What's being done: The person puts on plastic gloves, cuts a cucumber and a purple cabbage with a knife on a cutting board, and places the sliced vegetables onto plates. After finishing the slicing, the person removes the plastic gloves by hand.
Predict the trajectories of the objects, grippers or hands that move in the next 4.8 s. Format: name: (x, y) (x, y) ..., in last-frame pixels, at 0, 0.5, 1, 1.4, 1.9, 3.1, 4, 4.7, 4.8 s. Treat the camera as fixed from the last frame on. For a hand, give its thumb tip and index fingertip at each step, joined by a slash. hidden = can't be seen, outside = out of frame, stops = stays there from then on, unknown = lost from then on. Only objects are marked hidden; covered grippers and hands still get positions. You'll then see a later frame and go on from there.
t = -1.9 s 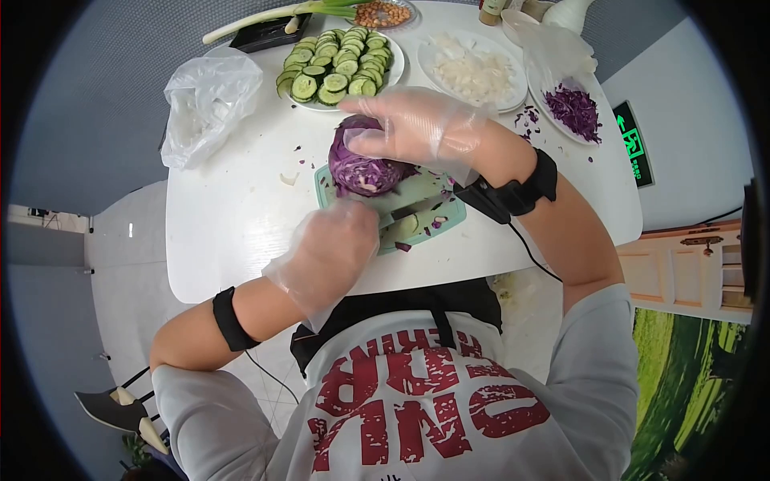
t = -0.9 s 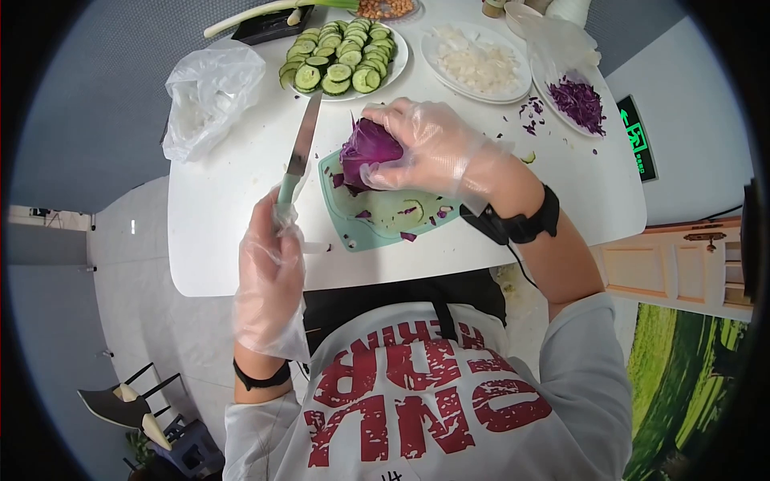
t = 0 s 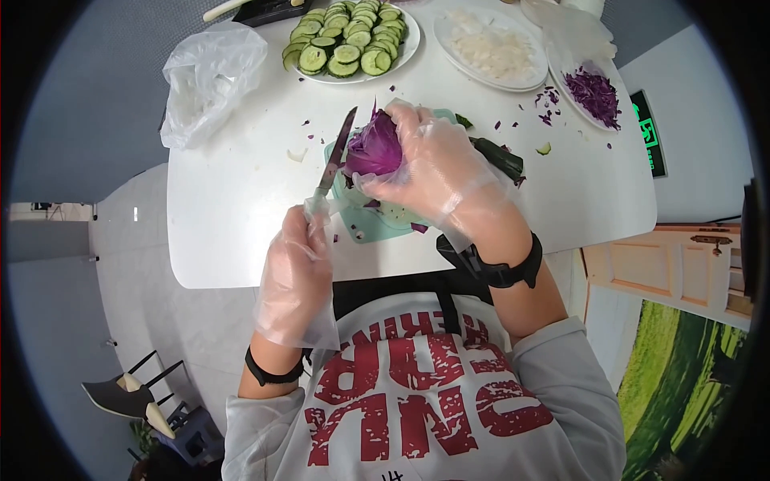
purple cabbage chunk: (377, 147) (376, 146) (376, 146) (379, 148) (391, 159) stops
knife with mint-green handle: (332, 168) (344, 164) (344, 168) (349, 175) (364, 188) (366, 173) (365, 165) stops
left hand: (315, 217)/(314, 227) (323, 227)/(317, 220) (323, 227)/(315, 221) (324, 237)/(318, 228) (342, 238)/(331, 240) (342, 225)/(334, 223) (353, 210)/(335, 222) (351, 208)/(339, 217) (351, 204)/(339, 215)
right hand: (375, 183)/(402, 110) (373, 181)/(401, 109) (370, 183)/(401, 111) (377, 186)/(403, 114) (395, 197)/(416, 124) (392, 194)/(418, 124) stops

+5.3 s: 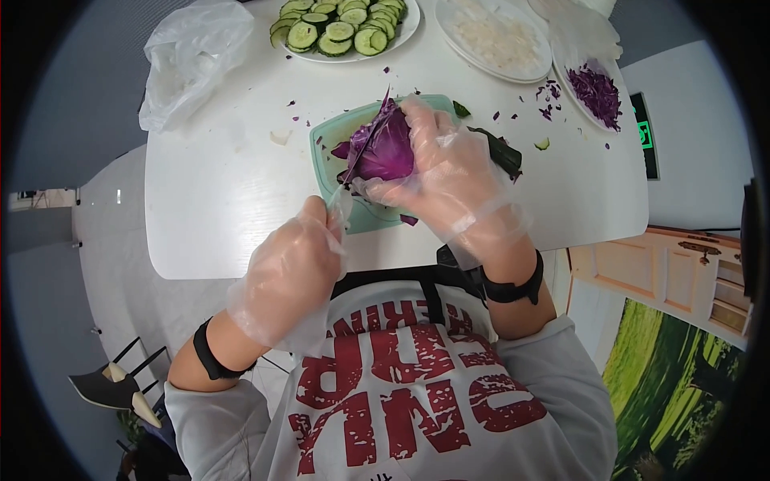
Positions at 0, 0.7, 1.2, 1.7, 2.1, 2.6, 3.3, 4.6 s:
knife with mint-green handle: (351, 172) (356, 148) (351, 165) (355, 144) (375, 170) (388, 174) (391, 158) (380, 158)
left hand: (329, 225)/(316, 231) (338, 194)/(326, 198) (339, 214)/(324, 220) (349, 181)/(327, 199) (361, 211)/(344, 217) (376, 225)/(358, 231) (369, 216)/(363, 220) (370, 202)/(354, 216)

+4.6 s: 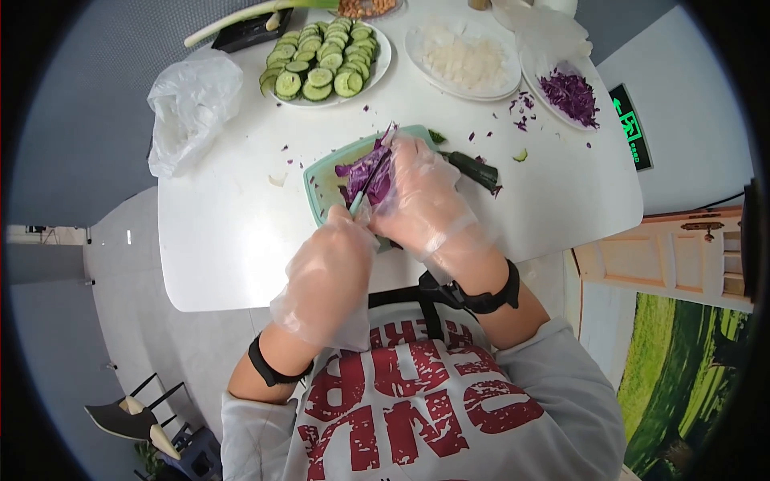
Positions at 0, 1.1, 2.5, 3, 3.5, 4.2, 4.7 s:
knife with mint-green handle: (365, 191) (369, 190) (367, 186) (354, 215) (365, 190) (365, 196) (358, 202)
left hand: (360, 231)/(347, 245) (365, 232)/(351, 239) (359, 232)/(346, 244) (345, 252)/(331, 262) (355, 235)/(342, 247) stops

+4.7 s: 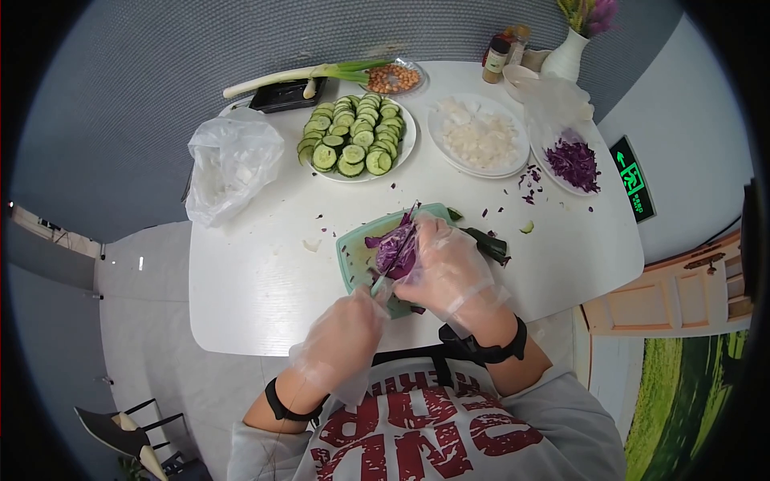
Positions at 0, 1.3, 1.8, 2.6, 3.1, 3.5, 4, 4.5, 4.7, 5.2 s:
knife with mint-green handle: (386, 272) (385, 274) (390, 261) (392, 258) (390, 246) (383, 265) (389, 256) (383, 267) (384, 259) (392, 250)
left hand: (380, 304)/(365, 309) (375, 306)/(363, 313) (381, 288)/(368, 296) (380, 282)/(365, 288) (382, 276)/(369, 274) (374, 288)/(355, 296) (377, 278)/(360, 285) (370, 290)/(355, 296) (372, 282)/(353, 290) (382, 278)/(363, 277)

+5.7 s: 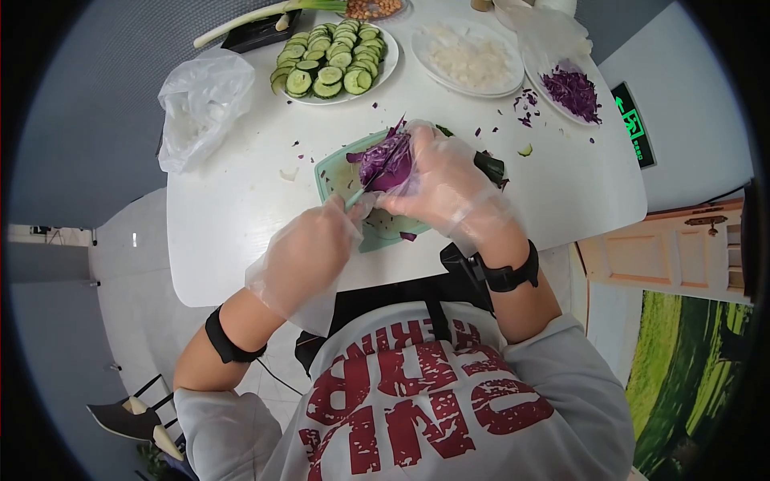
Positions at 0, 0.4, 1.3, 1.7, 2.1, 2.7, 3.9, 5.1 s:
knife with mint-green handle: (366, 188) (368, 203) (370, 192) (373, 178) (374, 173) (373, 182) (369, 192) (370, 191)
left hand: (356, 212)/(334, 221) (356, 224)/(334, 230) (356, 212)/(335, 219) (367, 200)/(338, 215) (363, 198)/(340, 211) (364, 210)/(344, 211) (360, 224)/(335, 236) (358, 224)/(336, 237)
right hand: (388, 197)/(417, 141) (395, 207)/(417, 143) (384, 202)/(422, 156) (385, 196)/(422, 153) (386, 199)/(425, 157) (391, 204)/(422, 158) (387, 211)/(413, 155) (390, 209)/(415, 150)

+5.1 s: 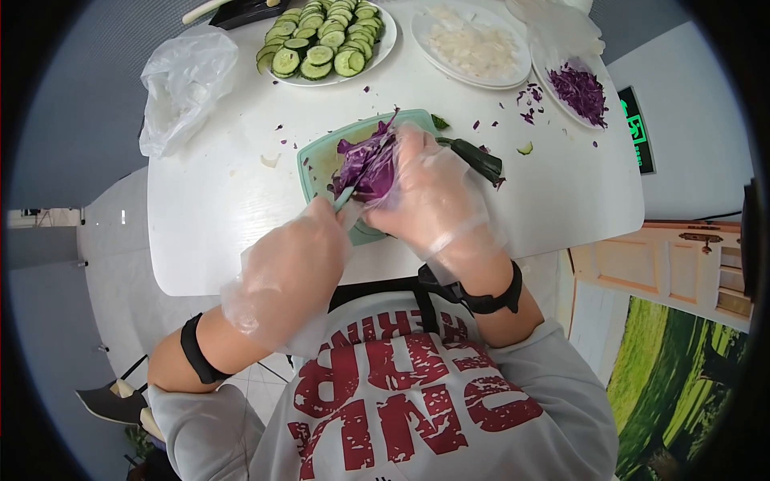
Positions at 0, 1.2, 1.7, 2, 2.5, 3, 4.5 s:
knife with mint-green handle: (354, 186) (363, 167) (338, 200) (337, 199) (337, 183) (343, 189) (338, 191)
left hand: (340, 222)/(316, 235) (335, 206)/(321, 207) (322, 232)/(298, 246) (316, 235)/(296, 246) (319, 209)/(299, 221) (328, 218)/(302, 229) (315, 216)/(296, 226)
right hand: (376, 205)/(407, 143) (362, 192)/(406, 141) (366, 203)/(401, 140) (367, 203)/(399, 135) (360, 199)/(399, 136) (368, 204)/(404, 143) (377, 201)/(406, 134)

